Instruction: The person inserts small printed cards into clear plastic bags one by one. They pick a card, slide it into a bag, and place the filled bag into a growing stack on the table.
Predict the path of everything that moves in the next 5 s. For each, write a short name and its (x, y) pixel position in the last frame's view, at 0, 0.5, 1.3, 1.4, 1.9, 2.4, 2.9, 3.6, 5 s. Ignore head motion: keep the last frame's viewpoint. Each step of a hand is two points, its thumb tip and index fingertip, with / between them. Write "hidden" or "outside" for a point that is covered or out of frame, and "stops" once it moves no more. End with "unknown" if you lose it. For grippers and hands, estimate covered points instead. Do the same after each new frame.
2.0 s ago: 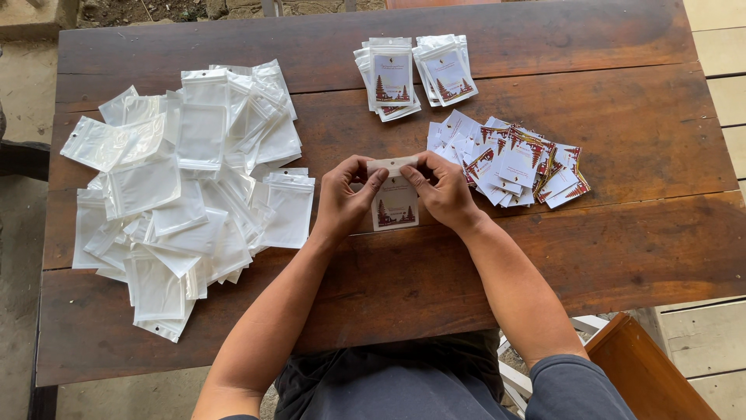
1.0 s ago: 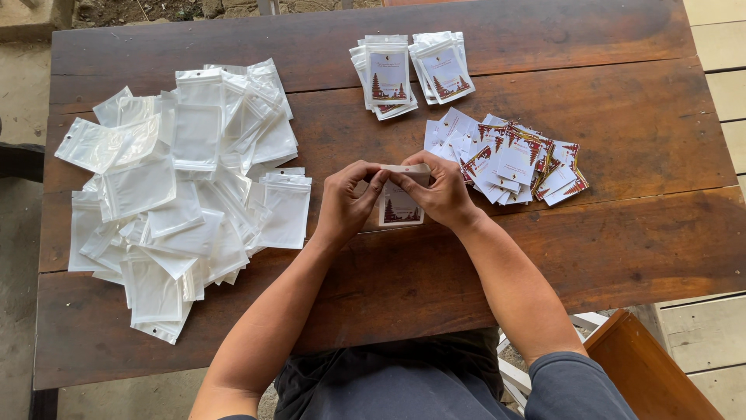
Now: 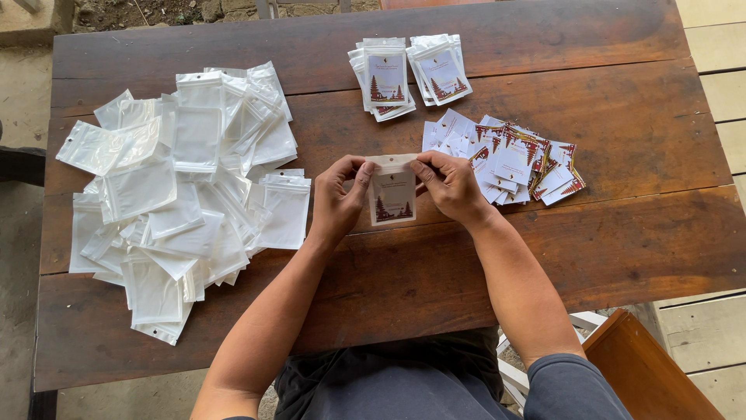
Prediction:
clear zip bag with printed card inside: (392, 190) (387, 200) (391, 177) (382, 166) (470, 34) (447, 76) stops
clear plastic zip bag: (283, 212) (283, 212) (283, 212) (283, 212) (283, 212) (283, 212) (325, 185) (368, 173) (374, 175)
left hand: (370, 164)/(378, 166) (390, 181)/(385, 177) (366, 160)/(364, 159) (354, 151)/(355, 152) (350, 161)/(347, 177) (378, 194)/(344, 160) (327, 161)/(309, 147) (390, 186)/(369, 133) (390, 183)/(381, 142)
right hand: (408, 161)/(405, 170) (405, 172)/(402, 175) (410, 161)/(403, 154) (404, 168)/(403, 143) (490, 47)/(491, 39) (347, 144)/(341, 139) (333, 189)/(336, 171) (391, 173)/(392, 173) (386, 183)/(381, 156)

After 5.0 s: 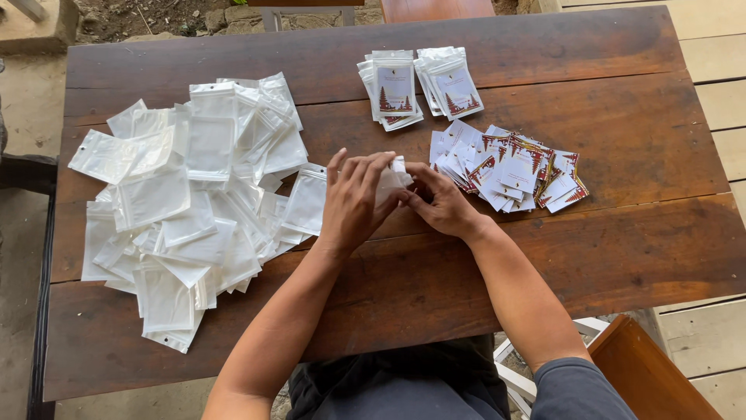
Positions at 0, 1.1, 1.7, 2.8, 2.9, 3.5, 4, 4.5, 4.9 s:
white card with red temple print: hidden (527, 157) (487, 161) (432, 182) (430, 183) (422, 190) (423, 192) stops
left hand: (402, 192)/(394, 152) (407, 191)/(390, 150) (408, 194)/(391, 151) (392, 210)/(393, 159) (393, 212)/(394, 159) (391, 213)/(394, 161) (392, 215)/(394, 164) (392, 217)/(394, 169) (395, 220)/(399, 171)
right hand: (398, 192)/(393, 166) (510, 139)/(513, 144) (489, 170)/(489, 153) (422, 199)/(425, 157) (420, 201)/(422, 158) (413, 209)/(413, 166) (414, 211)/(416, 169) stops

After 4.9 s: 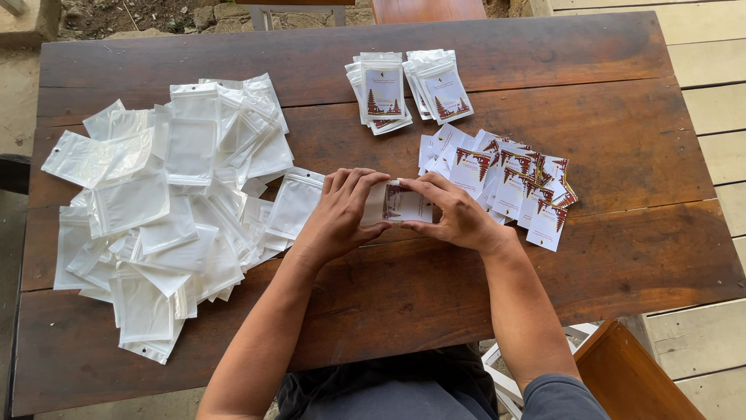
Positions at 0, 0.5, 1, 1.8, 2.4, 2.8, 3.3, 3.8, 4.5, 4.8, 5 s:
clear plastic zip bag: (375, 203) (380, 193) (379, 194) (379, 194) (384, 208) (391, 215) (394, 212) (400, 215) (393, 217) (393, 216) (395, 210)
white card with red temple print: (409, 204) (405, 189) (398, 188) (385, 193) (383, 215) (391, 222) (394, 219) (400, 220) (392, 222) (394, 220) (397, 216)
left hand: (382, 227)/(386, 178) (387, 220)/(383, 168) (388, 218)/(382, 165) (395, 209)/(385, 166) (385, 189)/(383, 178) (392, 195)/(391, 190) (383, 189)/(381, 189) (391, 196)/(391, 195) (397, 200)/(393, 183) (385, 195)/(380, 191) (377, 191)/(375, 189)
right hand: (402, 224)/(398, 177) (415, 197)/(427, 147) (422, 178)/(424, 170) (392, 200)/(386, 189) (399, 195)/(407, 178) (396, 193)/(399, 190) (408, 187)/(403, 190) (402, 194)/(399, 197) (396, 194)/(397, 196) (401, 193)/(401, 197) (413, 184)/(408, 192)

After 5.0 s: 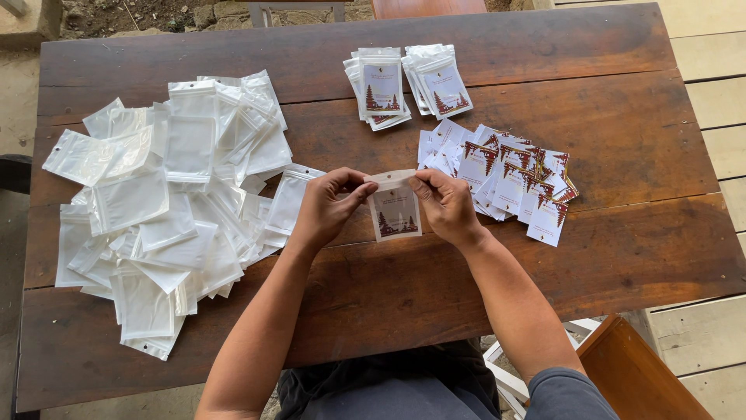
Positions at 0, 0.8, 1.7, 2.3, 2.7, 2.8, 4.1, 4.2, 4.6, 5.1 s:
clear plastic zip bag: (394, 205) (413, 209) (389, 205) (385, 204) (380, 182) (382, 181) (461, 82) stops
white card with red temple print: (395, 211) (412, 215) (389, 211) (385, 211) (382, 189) (383, 188) (462, 86) stops
white card with red temple print: (476, 166) (476, 166) (476, 166) (476, 166) (476, 166) (476, 166) (438, 137) (401, 160) (386, 198) (404, 184)
clear plastic zip bag: (293, 199) (293, 199) (293, 199) (293, 199) (293, 199) (293, 199) (293, 199) (293, 199) (293, 199) (309, 186)
left hand: (376, 186)/(374, 185) (385, 193)/(392, 194) (371, 184)/(370, 178) (380, 184)/(371, 169) (355, 165)/(359, 162) (350, 161)/(355, 158) (386, 189)/(390, 171) (386, 188)/(390, 171) (370, 187)/(372, 187) (331, 192)/(292, 165)
right hand: (411, 180)/(407, 187) (391, 197)/(415, 176) (415, 186)/(426, 169) (412, 188)/(422, 173) (406, 193)/(408, 179) (408, 194)/(407, 188) (460, 141)/(468, 137) (426, 168)/(435, 164) (398, 203)/(396, 178) (414, 187)/(419, 180)

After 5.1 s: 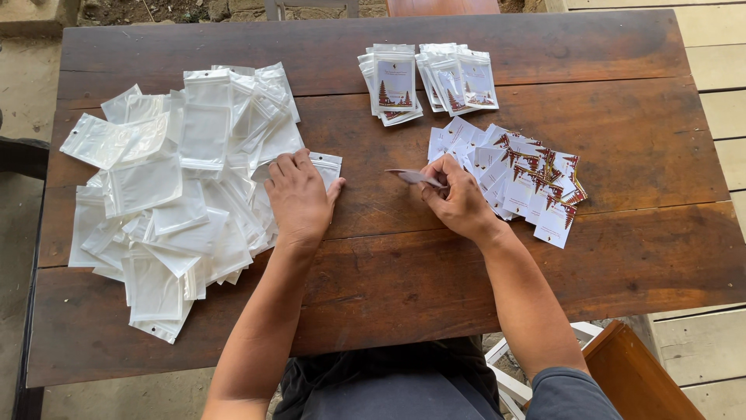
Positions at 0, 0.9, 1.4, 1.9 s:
white card with red temple print: (416, 178) hidden hidden (407, 202)
clear plastic zip bag: (321, 178) (394, 185) (391, 181) (367, 171)
left hand: (341, 186)/(304, 157) (409, 203)/(396, 147) (400, 200)/(397, 154) (383, 184)/(368, 143)
right hand: (424, 184)/(429, 177) (413, 182)/(417, 191) (411, 185)/(409, 166) (400, 203)/(402, 179)

